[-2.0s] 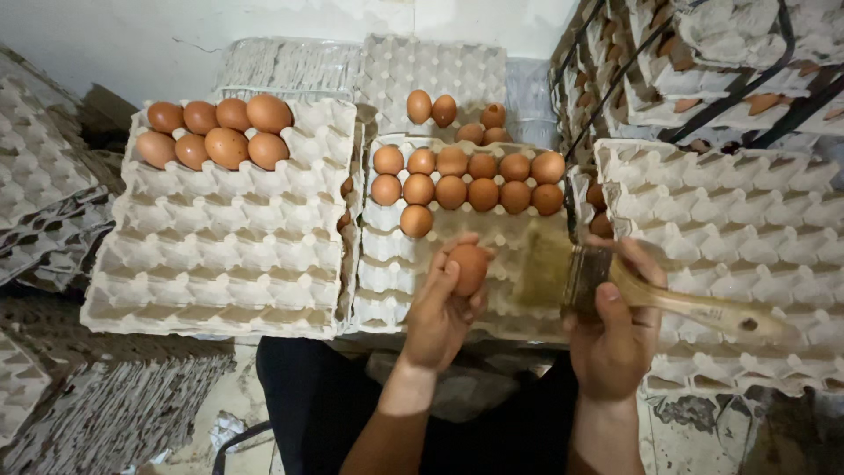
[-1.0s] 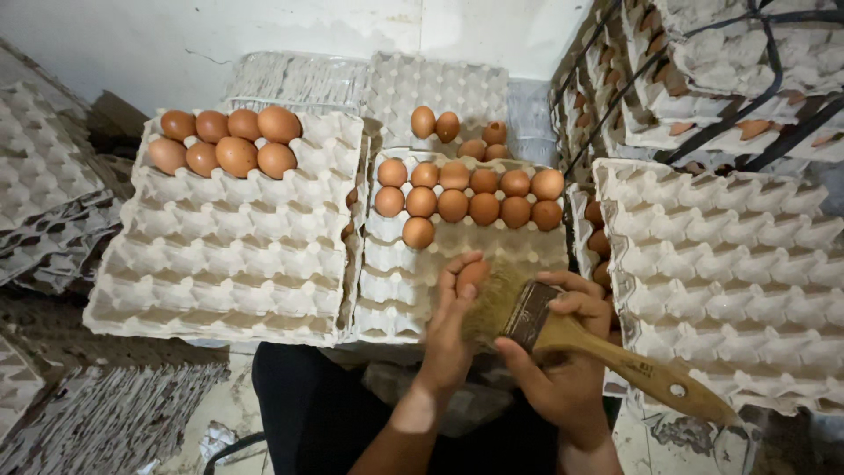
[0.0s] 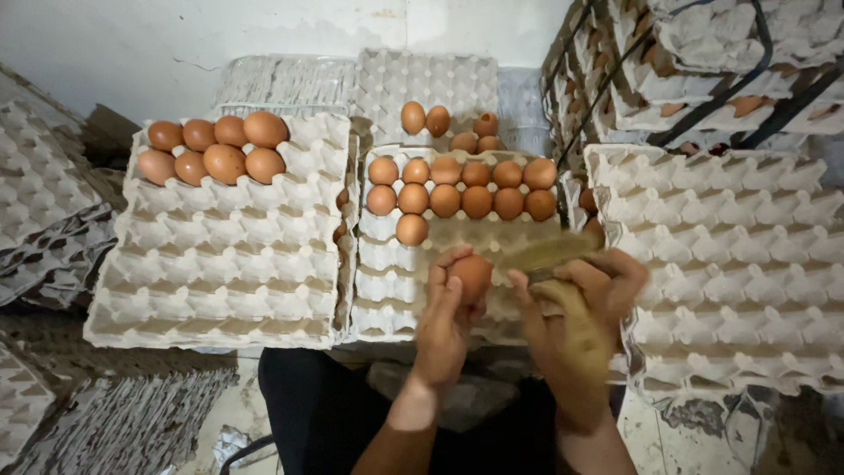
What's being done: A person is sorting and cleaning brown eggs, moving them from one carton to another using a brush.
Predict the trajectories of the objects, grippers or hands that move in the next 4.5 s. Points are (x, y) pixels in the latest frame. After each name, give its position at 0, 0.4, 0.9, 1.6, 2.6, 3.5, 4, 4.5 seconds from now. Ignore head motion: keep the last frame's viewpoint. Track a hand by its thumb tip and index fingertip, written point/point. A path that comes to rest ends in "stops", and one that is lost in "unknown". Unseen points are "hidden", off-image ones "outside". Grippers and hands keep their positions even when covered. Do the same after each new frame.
wooden-handled paintbrush: (564, 293) (586, 326) (551, 326) (559, 313) (555, 296) stops
brown egg: (470, 277) (476, 278) (474, 276) (476, 275) hidden (443, 233) stops
brown egg: (264, 164) (264, 164) (264, 164) (264, 164) (264, 164) (264, 164) (266, 164) (364, 217)
left hand: (454, 278)/(465, 252) (463, 281)/(475, 253) (454, 278)/(476, 251) (464, 279)/(478, 256) (457, 241)/(448, 217) (265, 192)/(279, 166) (268, 183)/(261, 143) (367, 230)/(366, 190)
right hand: (516, 276)/(528, 296) (513, 324)/(562, 300) (490, 318)/(536, 299) (501, 309)/(540, 284) (520, 285)/(548, 279) (518, 292)/(553, 282) stops

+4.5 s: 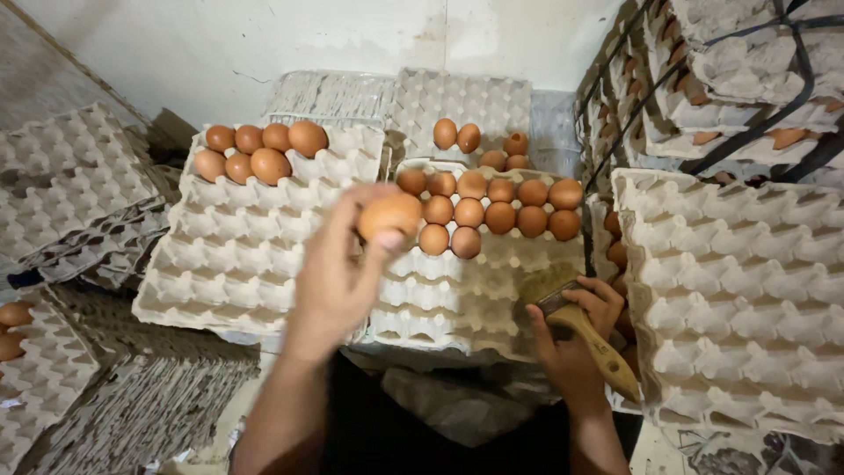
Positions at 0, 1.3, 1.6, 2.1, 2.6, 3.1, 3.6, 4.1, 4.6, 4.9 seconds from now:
wooden-handled paintbrush: (571, 318) (589, 327) (586, 327) (590, 311) (571, 341) (571, 326) (592, 311) (627, 315) (620, 297) (590, 333)
brown egg: (389, 218) (498, 284) (501, 294) (503, 295) (494, 281) (502, 285) (513, 292) (515, 286) (519, 289) (499, 287)
left hand: (391, 231)/(394, 195) (493, 283)/(512, 259) (497, 282)/(527, 282) (497, 285)/(515, 268) (475, 270)/(503, 250) (501, 283)/(515, 261) (492, 278)/(525, 272) (526, 309)/(515, 271) (530, 311)/(518, 275) (482, 280)/(509, 266)
right hand: (532, 308)/(570, 298) (534, 311)/(570, 302) (526, 324)/(562, 297) (545, 292)/(567, 316) (507, 350)/(534, 317) (518, 317)/(555, 301) (553, 290)/(569, 309) (562, 303)/(592, 318) (567, 278)/(605, 276) (530, 330)/(564, 310)

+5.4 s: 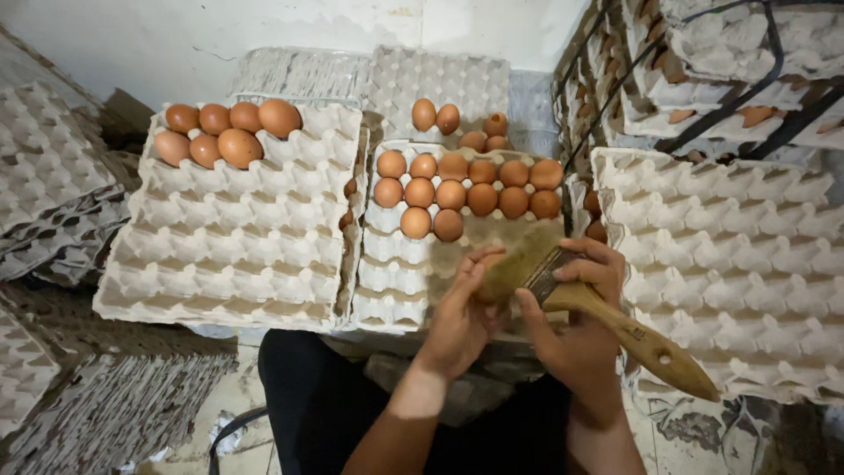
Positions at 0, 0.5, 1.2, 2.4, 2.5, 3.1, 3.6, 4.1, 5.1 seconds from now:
wooden-handled paintbrush: (578, 298) (582, 286) (567, 284) (559, 286) (560, 286) (564, 287) (565, 286) (617, 341) (603, 315)
brown egg: (491, 270) (492, 273) (487, 226) stops
brown egg: (239, 146) (239, 146) (239, 146) (237, 150) (236, 144) (520, 251) (516, 269) (494, 261) (479, 271)
left hand: (482, 266)/(497, 251) (482, 265)/(498, 258) (494, 244)/(479, 218) (235, 175)/(249, 115) (222, 158)/(240, 127) (534, 277)/(514, 224) (542, 288)/(518, 243) (505, 275)/(495, 242) (465, 278)/(479, 231)
right hand: (525, 287)/(560, 278) (541, 266)/(556, 296) (526, 269)/(554, 274) (526, 274)/(553, 273) (525, 273)/(556, 267) (525, 278)/(559, 269) (522, 285)/(557, 271) (558, 328)/(605, 308) (537, 304)/(587, 276)

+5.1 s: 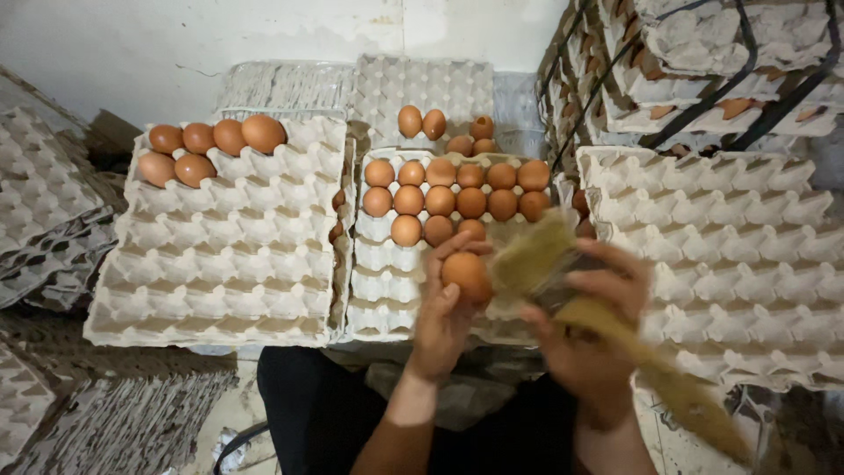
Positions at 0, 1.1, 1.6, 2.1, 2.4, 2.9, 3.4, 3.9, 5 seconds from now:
wooden-handled paintbrush: (591, 317) (568, 310) (568, 318) (572, 333) (571, 306) (573, 343) (609, 309) (643, 336) (540, 298)
brown egg: (467, 277) (480, 274) (478, 279) (477, 275) (487, 282) (490, 276) (490, 257) (510, 231) (506, 232)
left hand: (454, 286)/(466, 236) (454, 263)/(482, 244) (460, 269)/(481, 247) (448, 265)/(486, 244) (471, 270)/(492, 254) (464, 270)/(494, 252) (493, 261)/(481, 234) (497, 237)/(508, 207) (266, 158)/(279, 128)
right hand: (525, 308)/(572, 278) (509, 312)/(537, 305) (507, 317)/(530, 314) (513, 342)/(542, 310) (521, 296)/(561, 279) (517, 358)/(548, 322) (567, 282)/(602, 288) (586, 307)/(640, 306) (502, 294)/(526, 289)

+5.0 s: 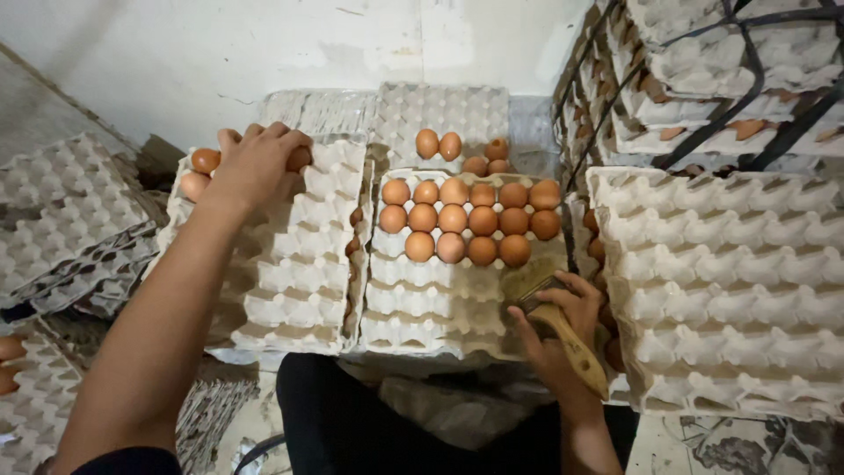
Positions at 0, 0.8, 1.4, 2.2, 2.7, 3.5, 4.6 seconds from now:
wooden-handled paintbrush: (551, 315) (552, 317) (554, 319) (555, 319) (545, 359) (563, 345) (618, 308)
brown egg: (295, 156) (477, 258) (493, 277) (494, 284) (482, 288) hidden (498, 291)
left hand: (295, 179)/(307, 152) (492, 281)/(456, 226) (515, 301)/(475, 259) (519, 311)/(475, 279) (469, 284)/(479, 268) (479, 285)/(505, 278) (484, 283)/(500, 263)
right hand: (513, 310)/(537, 306) (516, 314)/(543, 301) (518, 311)/(545, 301) (520, 313)/(532, 320) (495, 361)/(522, 369) (508, 363)/(529, 324) (564, 281)/(589, 307)

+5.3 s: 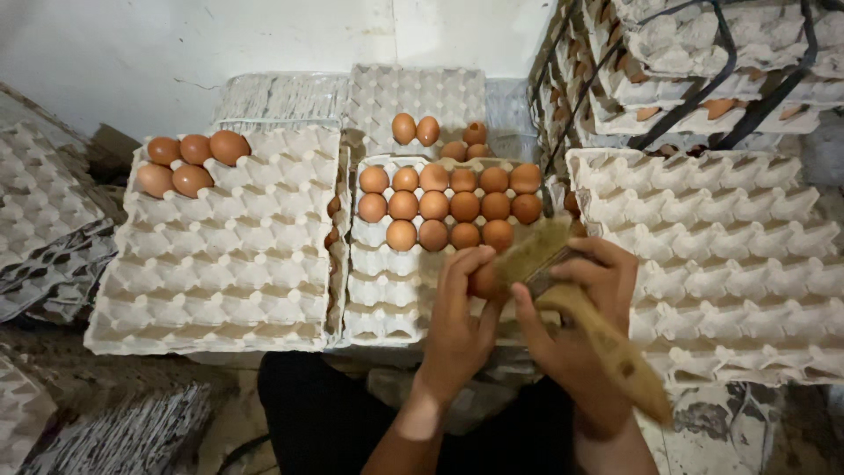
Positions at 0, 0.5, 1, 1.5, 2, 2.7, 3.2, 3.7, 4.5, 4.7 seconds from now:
wooden-handled paintbrush: (570, 300) (587, 308) (554, 341) (566, 307) (702, 349) (664, 341) (553, 304) (537, 293) stops
brown egg: (485, 278) (481, 278) (478, 279) (476, 281) (501, 256) (532, 235) stops
brown egg: (229, 146) (229, 146) (229, 146) (229, 146) (229, 146) (229, 146) (232, 145) (233, 144) (455, 246) (474, 242)
left hand: (501, 289)/(490, 254) (483, 286)/(471, 249) (456, 273)/(490, 261) (453, 269)/(494, 263) (526, 270)/(507, 234) (538, 263)/(527, 216) (269, 166)/(241, 107) (218, 160)/(241, 134) (485, 270)/(451, 204) (498, 264)/(481, 215)
right hand: (517, 284)/(536, 303) (530, 297)/(570, 279) (505, 358)/(521, 328) (515, 301)/(546, 285) (640, 308)/(708, 320) (608, 311)/(662, 312) (512, 296)/(545, 285) (503, 288)/(529, 278) (503, 291)/(526, 284) (505, 287)/(522, 293)

